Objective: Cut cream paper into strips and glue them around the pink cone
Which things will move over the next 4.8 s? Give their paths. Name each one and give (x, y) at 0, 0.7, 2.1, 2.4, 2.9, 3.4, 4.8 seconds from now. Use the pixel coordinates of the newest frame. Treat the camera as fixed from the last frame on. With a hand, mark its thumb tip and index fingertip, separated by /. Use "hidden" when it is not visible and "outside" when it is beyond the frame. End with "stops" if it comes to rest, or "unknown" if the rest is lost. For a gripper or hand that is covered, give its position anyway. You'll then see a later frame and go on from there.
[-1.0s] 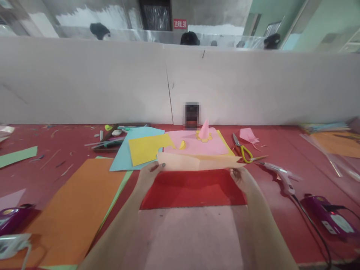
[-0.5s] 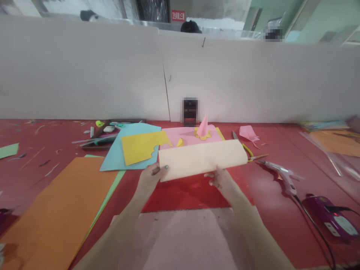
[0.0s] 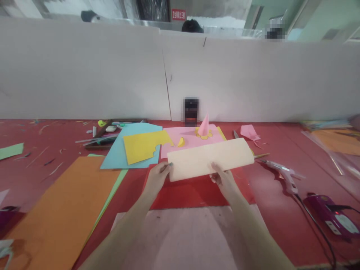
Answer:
long cream paper sheet: (210, 159) (212, 164) (213, 171) (214, 171) (211, 171) (212, 175) (212, 176)
left hand: (172, 164)/(173, 169) (181, 168)/(181, 173) (182, 170)/(182, 179) (180, 169)/(181, 177) (180, 169)/(179, 177) (181, 169)/(180, 178) (180, 171)/(179, 180)
right hand: (214, 164)/(213, 164) (224, 142)/(221, 139) (190, 160)/(190, 164) (190, 160)/(192, 166) (199, 159)/(204, 165) (198, 161)/(201, 168) (192, 162)/(194, 169)

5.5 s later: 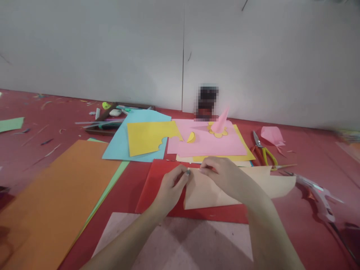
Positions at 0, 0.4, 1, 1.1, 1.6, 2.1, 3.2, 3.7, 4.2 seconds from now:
long cream paper sheet: (229, 190) (228, 189) (231, 189) (231, 189) (230, 189) (231, 189) (233, 168) (229, 172) (230, 172)
left hand: (187, 174)/(185, 183) (187, 172)/(186, 181) (192, 172)/(185, 184) (191, 173)/(185, 185) (190, 173)/(185, 185) (189, 172)/(189, 181) (200, 160)/(199, 164) (199, 160)/(197, 169) (200, 160)/(198, 169)
right hand: (205, 169)/(206, 177) (202, 170)/(202, 177) (203, 168)/(205, 175) (203, 168)/(205, 175) (204, 168)/(204, 175) (204, 168)/(205, 175) (223, 157)/(221, 161) (224, 160)/(223, 166) (224, 160)/(223, 167)

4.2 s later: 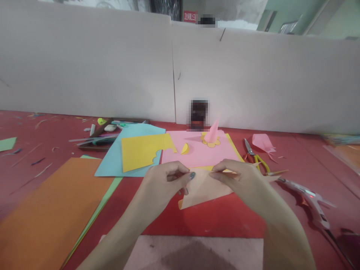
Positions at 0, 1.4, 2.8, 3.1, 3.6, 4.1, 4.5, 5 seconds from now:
long cream paper sheet: (219, 186) (220, 187) (249, 189) (256, 200) (234, 179) (219, 191) (214, 191) (217, 191)
left hand: (191, 175)/(189, 184) (191, 172)/(192, 180) (200, 176)/(193, 188) (200, 176)/(192, 190) (204, 190)/(191, 197) (196, 172)/(197, 174) (193, 172)/(192, 176) (194, 171)/(193, 178)
right hand: (214, 174)/(214, 180) (215, 173)/(215, 181) (235, 156)/(230, 158) (236, 155)/(231, 159) (231, 158)/(226, 162) (212, 169)/(207, 175) stops

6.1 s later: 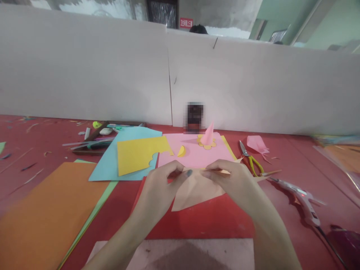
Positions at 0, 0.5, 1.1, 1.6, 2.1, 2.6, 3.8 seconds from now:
long cream paper sheet: (211, 187) (210, 186) (211, 186) (211, 187) (210, 186) (210, 186) (231, 173)
left hand: (185, 173)/(182, 181) (186, 172)/(182, 181) (185, 171)/(181, 181) (185, 171)/(180, 181) (186, 170)/(180, 181) (185, 170)/(184, 177) (195, 173)/(194, 177)
right hand: (207, 172)/(206, 178) (208, 172)/(208, 178) (209, 172)/(207, 178) (209, 172)/(207, 178) (209, 172)/(208, 178) (210, 173)/(207, 180) (235, 152)/(233, 158)

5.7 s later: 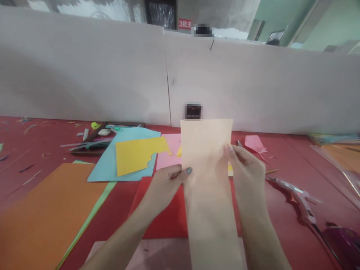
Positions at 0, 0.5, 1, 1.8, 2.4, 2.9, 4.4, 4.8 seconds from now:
long cream paper sheet: (210, 191) (199, 191) (194, 187) (201, 173) (205, 169) (201, 169) (199, 187) (162, 137)
left hand: (190, 169)/(185, 186) (186, 169)/(182, 178) (186, 169)/(184, 175) (184, 170)/(179, 178) (183, 170)/(174, 177) (182, 171)/(168, 181) (188, 182)/(175, 194) (165, 152)/(165, 157)
right hand: (229, 146)/(223, 148) (221, 147)/(216, 150) (220, 149)/(216, 150) (228, 147)/(226, 148) (233, 148)/(232, 150) (230, 148)/(229, 151) (217, 148)/(212, 149) (225, 143)/(205, 148)

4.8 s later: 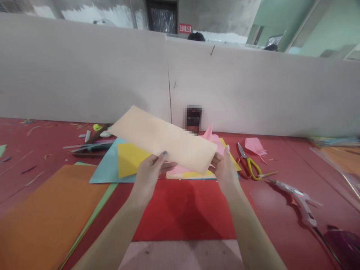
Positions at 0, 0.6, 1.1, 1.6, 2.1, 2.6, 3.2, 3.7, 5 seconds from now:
long cream paper sheet: (164, 140) (188, 147) (184, 171) (180, 174) (181, 175) (181, 175) (158, 177) (182, 179) (171, 173)
left hand: (167, 154)/(167, 159) (171, 158)/(174, 160) (178, 167)/(177, 178) (179, 168)/(181, 174) (179, 169)/(183, 172) (179, 168)/(182, 175) (187, 178)/(191, 185) (175, 167)/(177, 175) (158, 159)/(161, 167)
right hand: (226, 146)/(206, 150) (213, 160)/(204, 160) (203, 174)/(200, 174) (207, 172)/(205, 178) (208, 171)/(205, 177) (208, 171)/(206, 179) (198, 185)/(209, 199) (209, 184)/(203, 195) (196, 177)/(189, 183)

